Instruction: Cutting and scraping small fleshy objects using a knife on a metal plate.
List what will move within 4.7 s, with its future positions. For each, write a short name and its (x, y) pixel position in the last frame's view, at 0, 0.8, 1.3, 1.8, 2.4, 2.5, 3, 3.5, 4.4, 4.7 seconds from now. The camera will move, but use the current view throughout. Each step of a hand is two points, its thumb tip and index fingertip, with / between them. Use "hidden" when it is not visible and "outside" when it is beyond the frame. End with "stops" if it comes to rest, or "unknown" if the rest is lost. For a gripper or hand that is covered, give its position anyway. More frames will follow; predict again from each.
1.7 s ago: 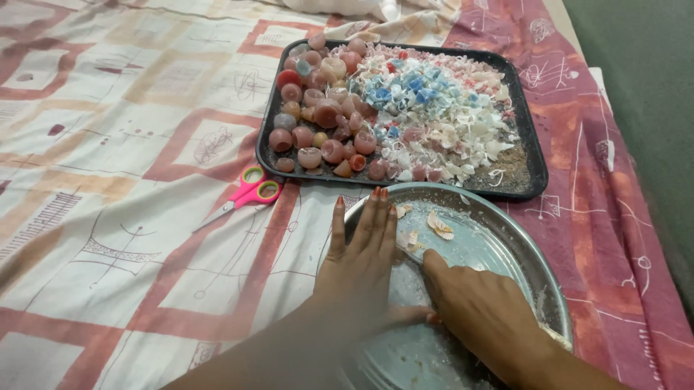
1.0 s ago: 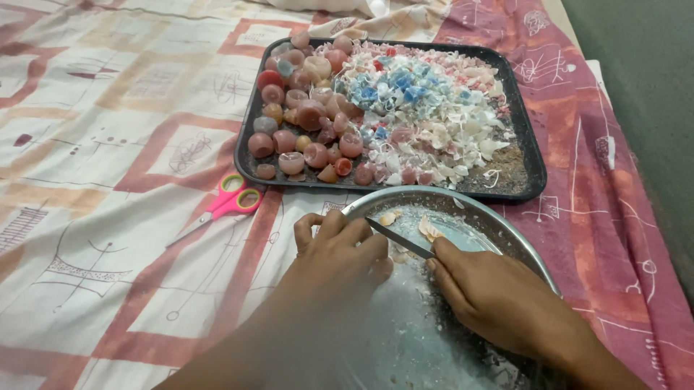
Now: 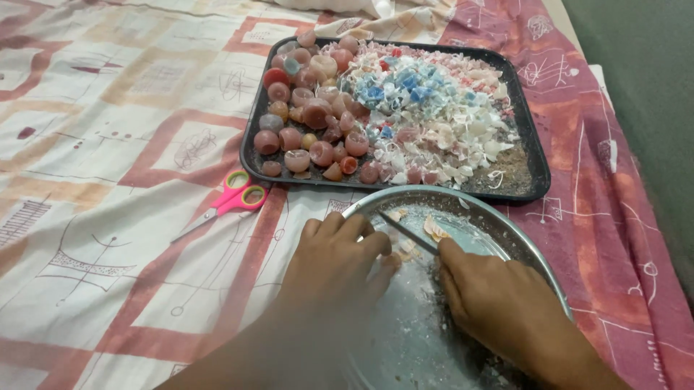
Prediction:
knife with a cream handle: (423, 244) (431, 280) (440, 247) (420, 269) (405, 262) (403, 263) (424, 277) (459, 284) (403, 277) (407, 274)
small pale pink wax piece: (385, 258) (374, 261) hidden hidden hidden hidden hidden (384, 270) (383, 284) (383, 284)
left hand: (392, 267)/(384, 252) (389, 281)/(383, 269) (382, 283)/(370, 266) (380, 280)/(370, 276) (379, 280)/(377, 271) (384, 275)/(377, 268) (391, 281)/(387, 271) (386, 285)/(376, 276) (434, 210)/(394, 153) (438, 228)/(400, 168)
right hand: (438, 271)/(450, 259) (450, 300)/(450, 297) (453, 272)/(459, 270) (466, 304)/(416, 254) (473, 297)/(411, 259) (469, 299)/(408, 257) (479, 330)/(440, 267) (477, 309)/(492, 310) (420, 295)/(428, 290) (421, 300)/(411, 282)

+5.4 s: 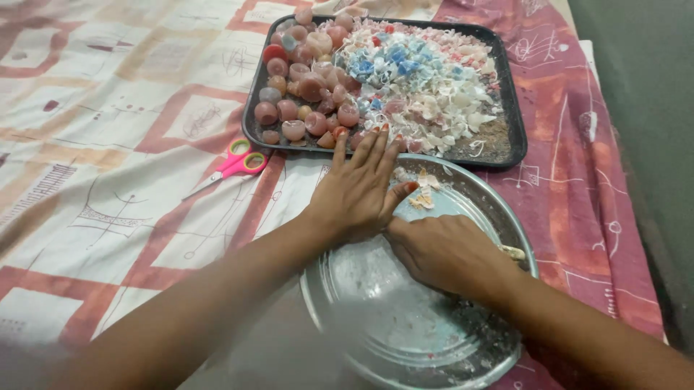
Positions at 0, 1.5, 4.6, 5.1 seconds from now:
knife with a cream handle: (434, 236) (433, 210) hidden (417, 224)
left hand: (411, 186)/(392, 140) (379, 233)/(378, 204) (409, 192)/(412, 169) (381, 145)/(392, 149)
right hand: (395, 244)/(402, 235) (451, 237)/(455, 216) (371, 285)/(371, 271) (447, 255)/(443, 243)

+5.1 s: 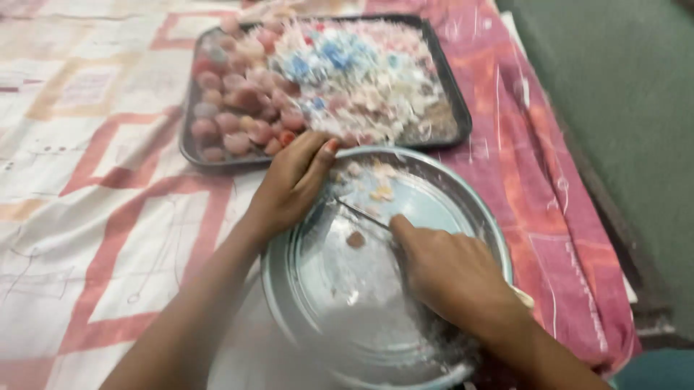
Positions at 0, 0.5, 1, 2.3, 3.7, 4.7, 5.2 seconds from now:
knife with a cream handle: (380, 223) (380, 224) (368, 228) (374, 212) (394, 196) (370, 223) (370, 224)
small pale pink wax piece: (356, 239) (352, 205) (362, 182) stops
small red-pink wax cup: (286, 139) (286, 139) hidden (287, 142) (345, 245) (346, 230) (346, 230)
left hand: (333, 145)/(345, 148) (327, 154)/(333, 160) (278, 125)/(295, 129) (281, 145)/(272, 138) (337, 261)/(340, 240) (357, 183)/(341, 144) (365, 198)/(336, 150)
right hand: (413, 252)/(408, 240) (401, 241)/(398, 228) (384, 234)/(397, 234) (387, 223)/(395, 213) (406, 204)/(413, 198) (389, 237)/(395, 226) (391, 236)/(393, 226)

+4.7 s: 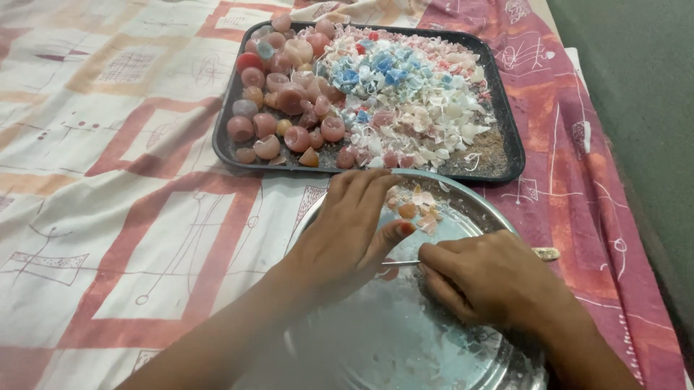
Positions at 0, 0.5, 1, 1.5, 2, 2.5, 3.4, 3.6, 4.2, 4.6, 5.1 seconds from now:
knife with a cream handle: (412, 262) (411, 262) (412, 264) (408, 269) (402, 270) (414, 265) (400, 268) (399, 270) (398, 269) (402, 269) (396, 280)
left hand: (409, 226)/(392, 178) (410, 236)/(383, 181) (407, 237)/(386, 175) (408, 225)/(385, 166) (396, 239)/(382, 177) (399, 237)/(393, 172) (392, 210)/(378, 165) (393, 214)/(377, 166) (393, 227)/(376, 178) (393, 226)/(378, 180) (384, 233)/(379, 179)
right hand: (432, 281)/(439, 269) (433, 280)/(436, 268) (429, 280)/(431, 266) (426, 288)/(424, 271) (422, 293)/(431, 279) (422, 286)/(438, 282) (414, 286)/(424, 275) (414, 290)/(424, 279) (409, 286)/(419, 278) (415, 289)/(421, 275) (411, 303)/(420, 284)

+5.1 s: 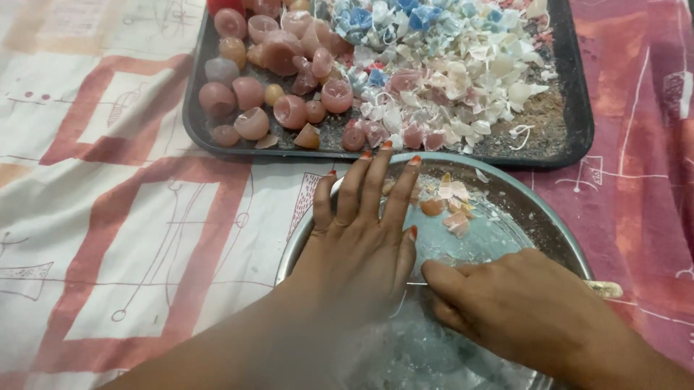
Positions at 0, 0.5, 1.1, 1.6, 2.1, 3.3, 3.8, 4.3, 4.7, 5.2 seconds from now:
knife with a cream handle: (421, 284) (417, 297) (421, 288) (414, 292) (423, 279) hidden (536, 328) (549, 335) (422, 296) (407, 273)
left hand: (408, 236)/(403, 165) (399, 233)/(401, 158) (410, 249)/(414, 174) (410, 236)/(412, 218) (428, 228)/(399, 161) (422, 249)/(423, 191) (426, 245)/(437, 192) (432, 258)/(438, 200) (400, 309)/(396, 262) (413, 321)/(402, 298)

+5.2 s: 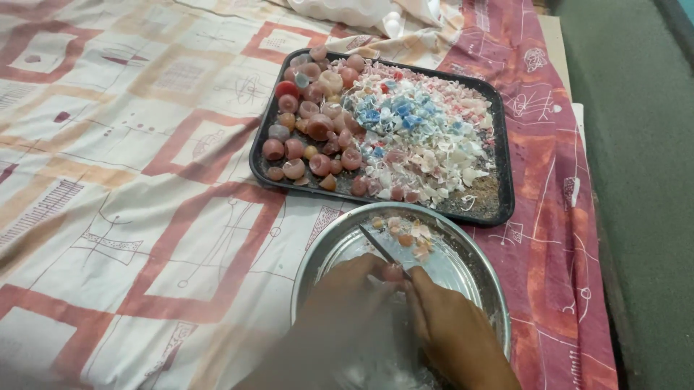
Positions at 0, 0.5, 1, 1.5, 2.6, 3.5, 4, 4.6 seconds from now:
knife with a cream handle: (390, 260) (416, 252) (408, 268) (443, 262) (390, 284) (389, 278) (398, 305) (410, 277)
left hand: (392, 287)/(385, 277) (368, 294)/(380, 292) (366, 296)/(372, 279) (353, 274)/(352, 292) (379, 236)/(374, 211) (390, 231)/(382, 183) (325, 191)/(342, 172) (315, 218)/(313, 204)
right hand: (410, 291)/(412, 279) (419, 277)/(424, 273) (392, 284)/(389, 271) (433, 267)/(437, 248) (423, 304)/(404, 282) (405, 303)/(402, 291) (427, 318)/(418, 302) (423, 298)/(430, 298)

